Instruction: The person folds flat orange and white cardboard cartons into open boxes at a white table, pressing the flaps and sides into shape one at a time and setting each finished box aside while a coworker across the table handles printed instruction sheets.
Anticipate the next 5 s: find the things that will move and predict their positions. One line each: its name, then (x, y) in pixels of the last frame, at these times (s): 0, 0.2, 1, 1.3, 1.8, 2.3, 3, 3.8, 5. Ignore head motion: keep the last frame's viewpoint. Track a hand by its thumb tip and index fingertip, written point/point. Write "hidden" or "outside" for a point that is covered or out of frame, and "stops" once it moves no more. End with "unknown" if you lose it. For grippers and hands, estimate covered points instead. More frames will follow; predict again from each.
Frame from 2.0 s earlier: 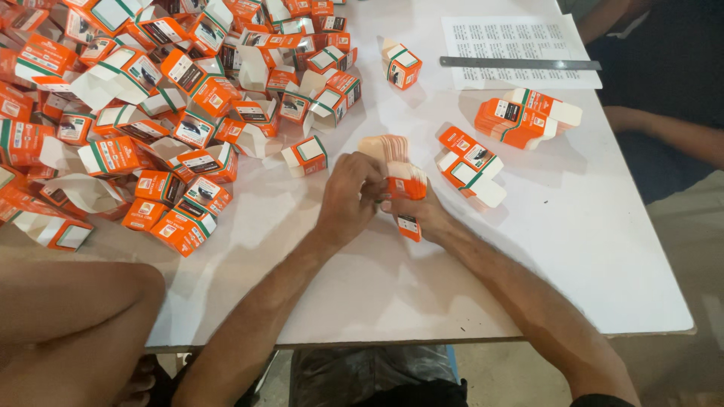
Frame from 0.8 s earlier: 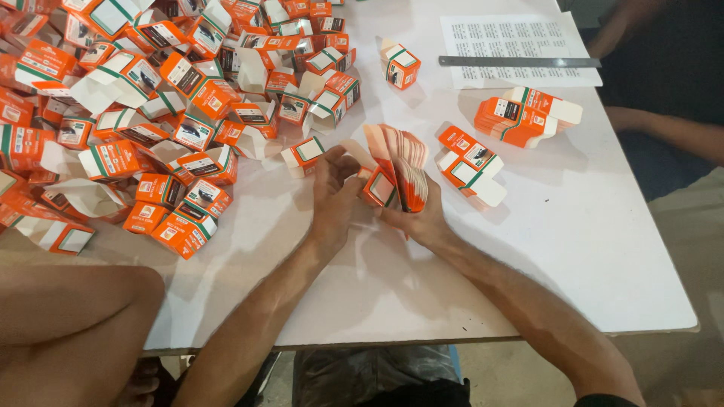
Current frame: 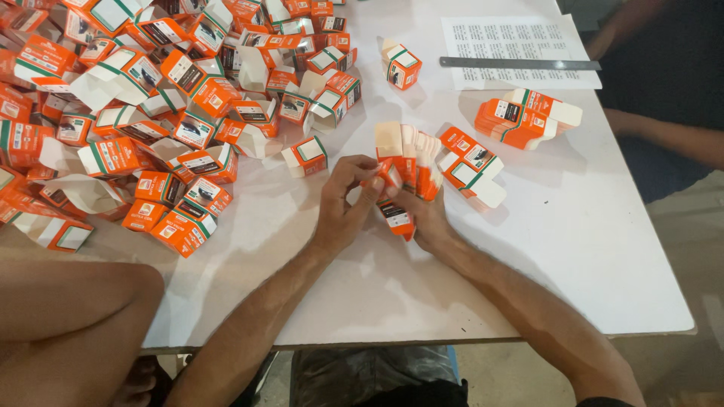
orange and white carton: (391, 201) (362, 165) (144, 32) stops
orange and white carton: hidden hidden (395, 199) (389, 184) (393, 200) (391, 191) hidden hidden hidden
orange and white carton: hidden hidden hidden hidden hidden hidden (400, 202) (383, 191) (385, 183)
left hand: (379, 180)/(376, 178) (347, 156)/(338, 151) (379, 176)/(374, 141) (376, 167)/(380, 171) (372, 169)/(376, 161) (377, 171)/(376, 173) (380, 185)/(386, 165) (368, 165)/(380, 190) (381, 182)/(369, 166)
right hand: (391, 191)/(392, 170) (387, 196)/(391, 160) (395, 188)/(381, 169) (389, 192)/(394, 158) (397, 187)/(386, 168) (387, 190)/(391, 168) (396, 200)/(381, 178) (381, 209)/(389, 175) (381, 201)/(405, 153)

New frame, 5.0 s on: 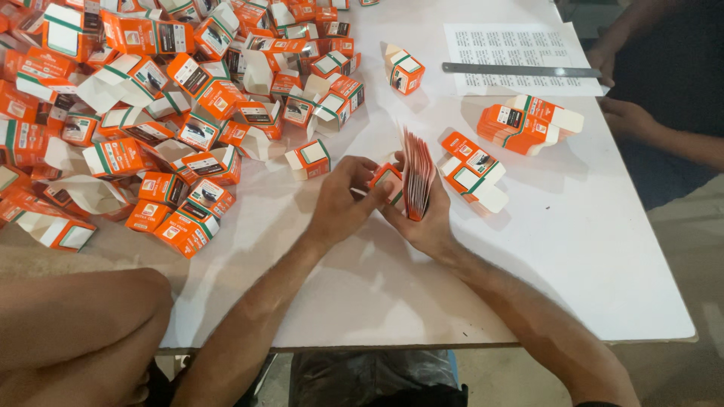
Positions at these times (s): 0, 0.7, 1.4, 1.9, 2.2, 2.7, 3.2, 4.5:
stack of flat orange cartons: (416, 175) (402, 172) (416, 174) (416, 171) (415, 173) (418, 176) (403, 181) (411, 172)
orange and white carton: hidden (399, 205) (390, 194) (395, 206) (395, 207) (233, 55) hidden hidden
left hand: (382, 184)/(371, 168) (375, 182)/(367, 176) (373, 176)/(380, 190) (374, 182)/(377, 175) (368, 179)/(377, 176) (286, 143)/(243, 109) (382, 194)/(381, 177) (371, 181)/(373, 174)
right hand: (382, 203)/(407, 155) (397, 212)/(381, 189) (382, 205)/(387, 179) (397, 196)/(392, 177) (398, 193)/(390, 176) (386, 203)/(400, 161) (392, 204)/(379, 182) (390, 194)/(384, 180)

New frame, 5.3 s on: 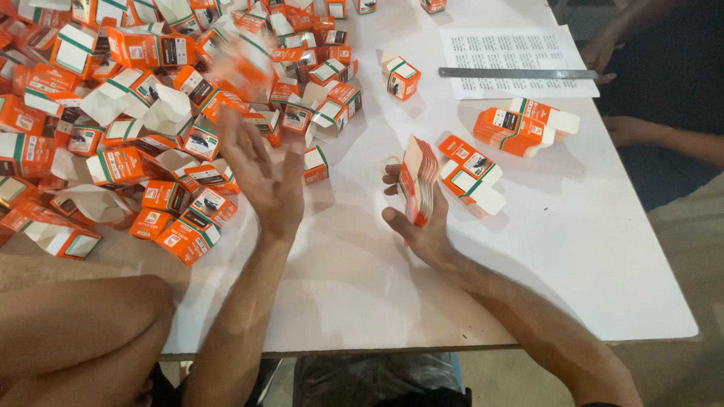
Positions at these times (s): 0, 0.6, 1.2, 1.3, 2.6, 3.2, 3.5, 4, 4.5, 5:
stack of flat orange cartons: (417, 181) (399, 184) (420, 178) (413, 184) (415, 179) (403, 175) (409, 180) (396, 202) (405, 181) (401, 193)
orange and white carton: hidden (402, 218) (393, 203) (385, 194) hidden hidden hidden hidden hidden hidden
orange and white carton: hidden hidden hidden hidden hidden (403, 213) (397, 223) (375, 198) (389, 218) (383, 190)
left hand: (306, 147)/(264, 119) (374, 204)/(374, 191) (381, 189)/(381, 192) (367, 168)/(374, 199) (300, 160)/(265, 119) (373, 192)/(368, 189) (379, 190)/(378, 165) (371, 190)/(363, 171) (370, 185)/(372, 181) (384, 194)/(373, 192)
right hand: (384, 209)/(400, 163) (393, 196)/(380, 185) (392, 203)/(395, 176) (379, 215)/(388, 184) (388, 199)/(393, 165) (405, 194)/(383, 192) (391, 203)/(388, 184) (371, 224)/(388, 170) (386, 201)/(384, 186) (375, 220)/(399, 164)

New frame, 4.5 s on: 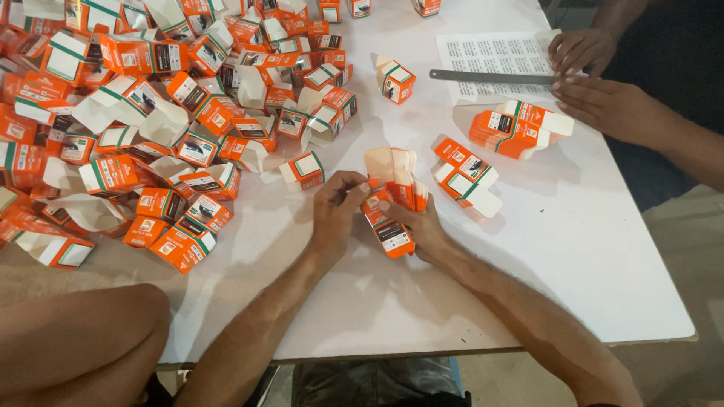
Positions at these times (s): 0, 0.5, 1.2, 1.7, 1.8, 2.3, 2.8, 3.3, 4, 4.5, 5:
stack of flat orange cartons: (402, 183) (397, 195) (397, 191) (412, 175) (413, 178) (407, 179) (414, 175) (410, 180) (410, 173) (414, 175) (404, 181)
orange and white carton: (386, 220) (379, 193) hidden hidden hidden hidden hidden hidden hidden hidden hidden
orange and white carton: hidden hidden (395, 221) (390, 207) (389, 207) (385, 214) (399, 213) hidden hidden hidden hidden
left hand: (366, 188)/(369, 184) (380, 197)/(369, 195) (377, 202)/(372, 197) (364, 186)/(353, 166) (365, 188)/(371, 188) (357, 180)/(363, 174) (372, 191)/(381, 189) (291, 166)/(248, 125) (367, 187)/(362, 175) (375, 191)/(377, 200) (365, 185)/(368, 200)
right hand: (382, 204)/(380, 189) (372, 223)/(395, 166) (382, 207)/(377, 199) (392, 202)/(391, 179) (387, 204)/(389, 179) (386, 208)/(384, 186) (402, 194)/(398, 179) (384, 203)/(392, 166) (403, 198)/(383, 187) (411, 176)/(393, 178) (378, 216)/(378, 191)

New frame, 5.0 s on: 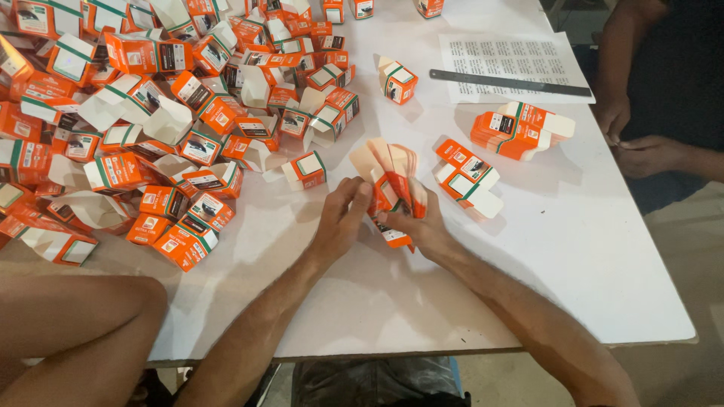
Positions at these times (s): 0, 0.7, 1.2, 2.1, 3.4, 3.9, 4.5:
stack of flat orange cartons: (405, 181) (401, 182) (407, 191) (411, 177) (411, 179) (416, 191) (394, 193)
orange and white carton: (386, 206) (382, 216) (383, 195) (84, 145) stops
orange and white carton: hidden hidden hidden (400, 210) (392, 214) (342, 153) hidden
left hand: (366, 185)/(369, 200) (359, 182)/(363, 182) (376, 190)/(366, 196) (369, 192)/(369, 185) (364, 183)/(374, 185) (334, 166)/(324, 148) (376, 209)/(376, 194)
right hand: (379, 216)/(380, 191) (382, 210)/(378, 195) (378, 217)/(401, 162) (401, 196)/(380, 188) (392, 194)/(390, 181) (383, 214)/(404, 162) (382, 210)/(370, 201)

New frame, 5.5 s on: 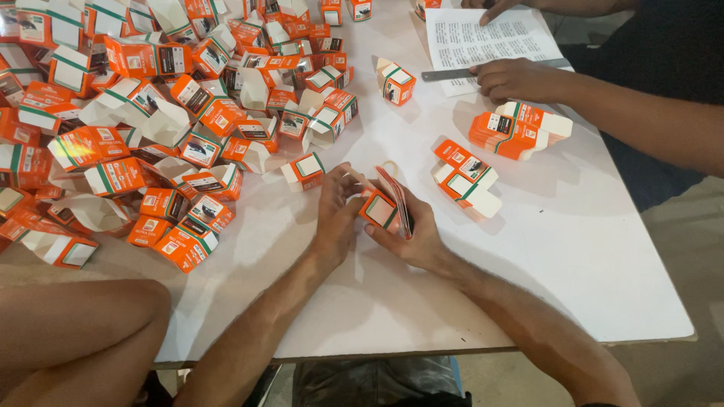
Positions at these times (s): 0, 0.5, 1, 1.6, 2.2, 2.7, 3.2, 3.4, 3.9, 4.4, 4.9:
stack of flat orange cartons: (397, 201) (406, 184) (409, 200) (400, 194) (410, 181) (396, 197) (404, 183) (413, 184) (406, 190) (394, 187) (413, 175)
orange and white carton: (379, 209) (387, 216) (378, 192) hidden hidden hidden hidden hidden hidden hidden hidden
orange and white carton: hidden hidden hidden (396, 225) (386, 209) (376, 207) (385, 218) (391, 216) hidden hidden hidden
orange and white carton: hidden hidden hidden hidden hidden hidden hidden hidden hidden (398, 225) (392, 209)
left hand: (364, 190)/(352, 167) (363, 182)/(368, 182) (363, 191)/(355, 185) (375, 213)/(379, 189) (372, 198)/(361, 170) (359, 194)/(351, 171) (362, 185)/(370, 182) (370, 192)/(376, 194) (330, 174)/(312, 137) (372, 208)/(370, 198) (371, 189)/(368, 171)
right hand: (371, 230)/(376, 185) (385, 204)/(381, 188) (378, 221)/(400, 166) (389, 202)/(370, 202) (387, 205)/(385, 187) (370, 227)/(372, 193) (385, 201)/(382, 191) (390, 196)/(388, 183) (391, 194)/(384, 172) (385, 201)/(374, 196) (390, 199)/(391, 178)

